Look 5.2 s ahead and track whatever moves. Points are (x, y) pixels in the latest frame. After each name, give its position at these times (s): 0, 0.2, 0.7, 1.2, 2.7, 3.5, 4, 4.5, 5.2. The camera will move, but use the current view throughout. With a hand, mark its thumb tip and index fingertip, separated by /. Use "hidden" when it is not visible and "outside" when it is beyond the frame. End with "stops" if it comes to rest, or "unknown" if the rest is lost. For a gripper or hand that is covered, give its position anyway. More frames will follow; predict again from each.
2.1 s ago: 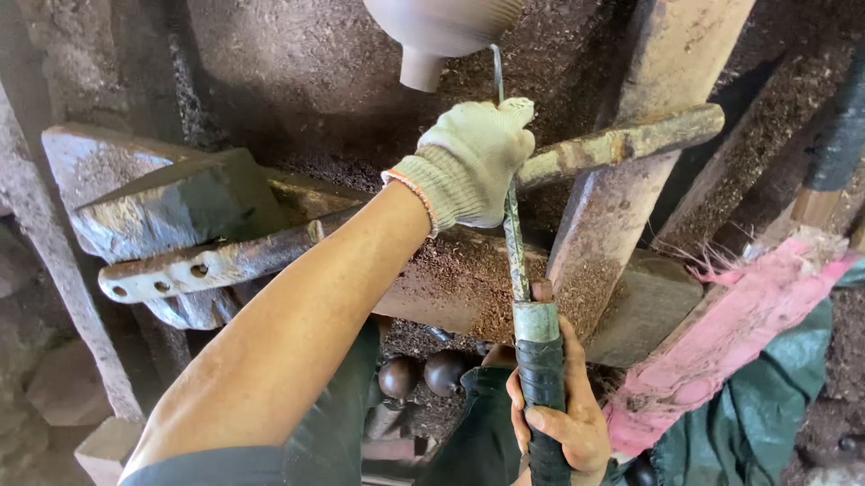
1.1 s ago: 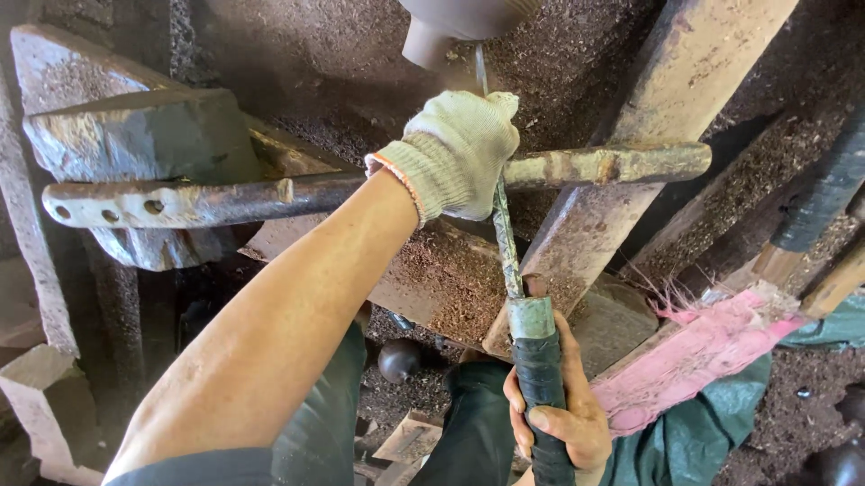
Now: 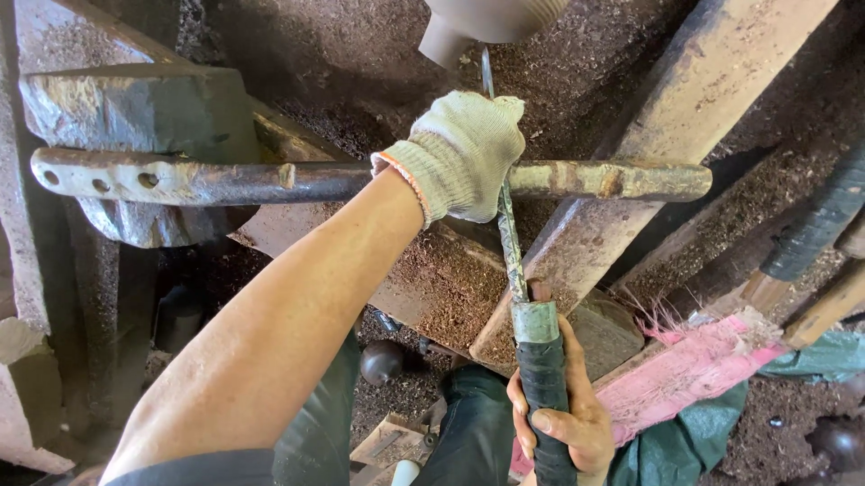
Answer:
long turning chisel with black wrapped handle: (519, 294) (499, 296) (472, 293) (470, 283) (503, 285) (494, 288) (470, 296) (686, 347) outside
long wooden tool rest bar with holes: (365, 181) (361, 175) (384, 164) (374, 161) (350, 163) (355, 170) (374, 170) (271, 157) (271, 157)
left hand: (473, 187)/(484, 160) (465, 189)/(484, 151) (468, 163)/(487, 154) (455, 159)/(467, 149) (453, 173)/(464, 152) (460, 178)/(469, 154) (466, 170)/(487, 157) (503, 92)/(449, 31) (475, 76)/outside
right hand: (540, 416)/(557, 315) (507, 423)/(535, 324) (450, 417)/(501, 328) (457, 403)/(501, 316) (518, 407)/(548, 310) (503, 411)/(535, 317) (450, 416)/(500, 330) outside/(536, 475) (841, 457)/(797, 438)

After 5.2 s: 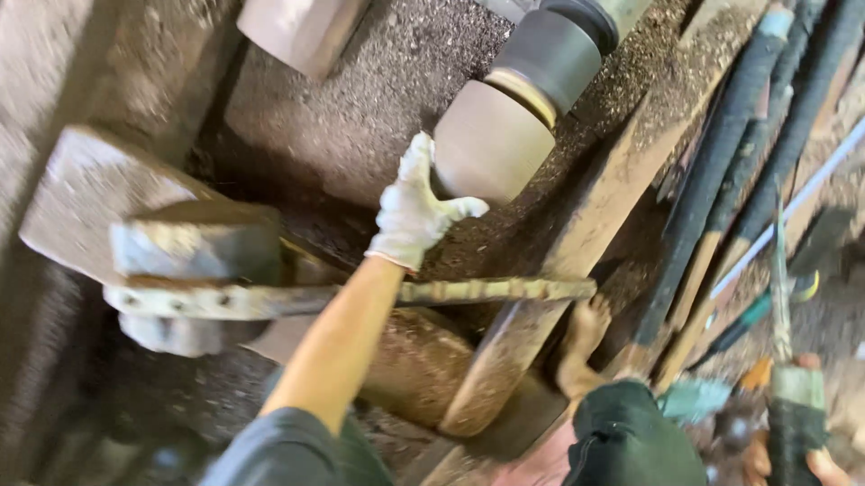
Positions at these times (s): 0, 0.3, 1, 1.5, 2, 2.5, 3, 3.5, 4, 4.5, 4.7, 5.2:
long turning chisel with black wrapped handle: (784, 354) (758, 347) (674, 327) (606, 310) (591, 315) (560, 281) (560, 277) (556, 277) (556, 275) (561, 271) (559, 270) (544, 280)
long wooden tool rest bar with holes: (345, 297) (345, 297) (410, 240) (423, 247) (420, 249) (428, 259) (421, 260) (418, 262) (416, 265) (413, 262) (415, 264) (412, 271)
left hand: (488, 210)/(425, 137) (445, 226)/(395, 170) (393, 248)/(390, 250) (465, 242)/(475, 205) (497, 214)/(516, 181) (510, 223)/(501, 207) (503, 221)/(493, 204) (502, 226)/(490, 207) (502, 226)/(490, 205) (501, 220)/(491, 200) (502, 221)/(492, 203) (503, 226)/(497, 206)

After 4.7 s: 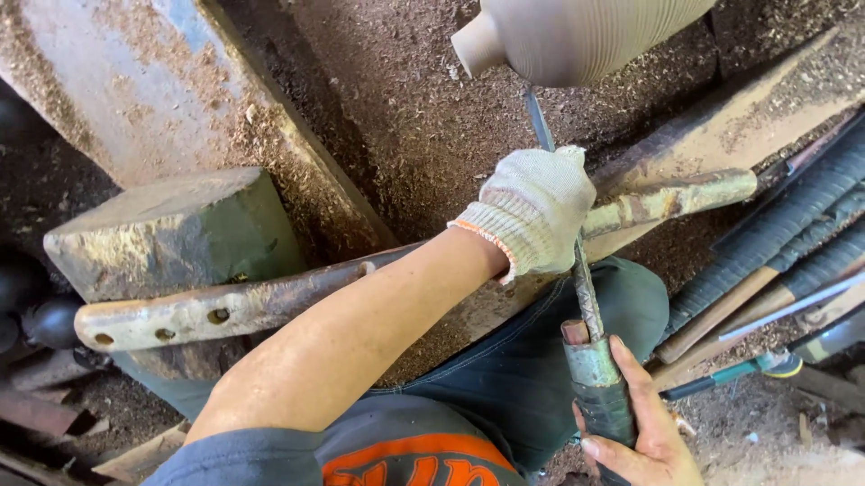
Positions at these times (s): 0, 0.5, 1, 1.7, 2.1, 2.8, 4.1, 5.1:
long turning chisel with black wrapped handle: (595, 332) (573, 339) (568, 362) (647, 335) (649, 324) (624, 331) (631, 310) (608, 371)
long wooden tool rest bar with holes: (419, 258) (413, 261) (415, 264) (387, 263) (385, 267) (384, 275) (386, 254) (416, 263)
left hand: (559, 243)/(555, 210) (558, 252)/(559, 218) (553, 251)/(596, 204) (575, 214)/(572, 192) (581, 241)/(567, 214) (580, 234)/(572, 208) (591, 229)/(585, 192) (496, 92)/(461, 38)
right hand: (588, 448)/(612, 348) (542, 450)/(585, 361) (548, 471)/(587, 386) (660, 441)/(654, 346) (662, 429)/(653, 332) (623, 432)/(636, 348) (623, 406)/(644, 325) (634, 402)/(618, 379)

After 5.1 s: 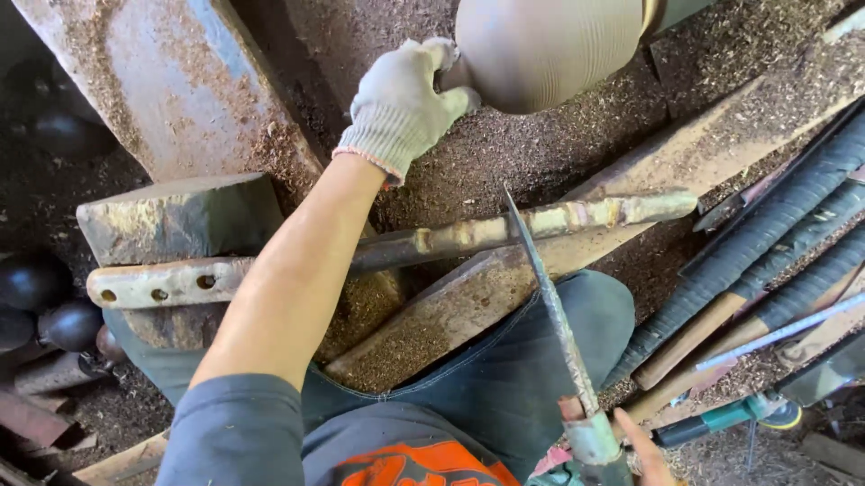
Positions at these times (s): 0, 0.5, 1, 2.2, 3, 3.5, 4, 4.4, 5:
long turning chisel with black wrapped handle: (591, 405) (614, 377) (626, 330) (628, 337) (595, 296) (629, 340) (625, 336) (622, 334) (618, 328)
left hand: (469, 100)/(442, 56) (522, 218)/(546, 182) (524, 191)/(526, 171) (525, 190)/(521, 171) (524, 183)/(521, 166) (522, 189)/(517, 169) (520, 190)/(516, 170) (524, 191)/(519, 171) (520, 185)/(518, 170)
right hand: (615, 439)/(601, 416) (638, 445)/(629, 401) (683, 373)/(632, 364) (674, 371)/(629, 369) unknown

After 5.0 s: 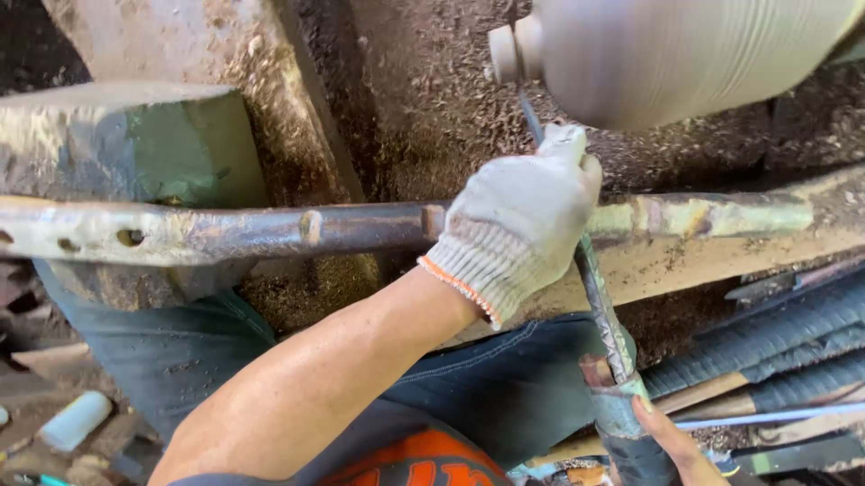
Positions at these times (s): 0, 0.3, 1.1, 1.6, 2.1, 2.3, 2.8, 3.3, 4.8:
long turning chisel with black wrapped handle: (622, 370) (637, 374) (638, 383) (645, 383) (642, 380) (638, 379) (628, 373) (651, 386) (649, 382)
left hand: (565, 208)/(567, 188) (564, 217)/(564, 184) (571, 214)/(571, 180) (570, 221)/(566, 185) (570, 208)/(568, 179) stops
right hand: (641, 408)/(610, 421) (658, 404)/(616, 394) (664, 415)/(629, 422) (671, 415)/(626, 393) (669, 415)/(636, 411) (660, 409)/(629, 405) (653, 416)/(622, 410) (660, 446)/(639, 420) (670, 419)/(646, 390)

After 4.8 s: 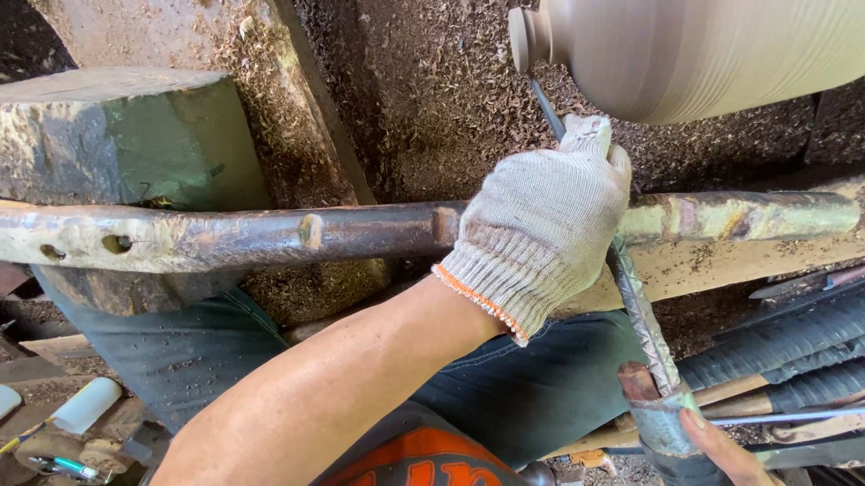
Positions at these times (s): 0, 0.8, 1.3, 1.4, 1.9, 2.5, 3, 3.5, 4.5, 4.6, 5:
right hand: (681, 411)/(657, 380) (707, 424)/(682, 388) (688, 399)/(667, 364) (692, 395)/(670, 361) (805, 467)/(762, 408) (681, 449)/(664, 413) (676, 423)/(641, 404) (679, 413)/(654, 389) (684, 414)/(668, 387) stops

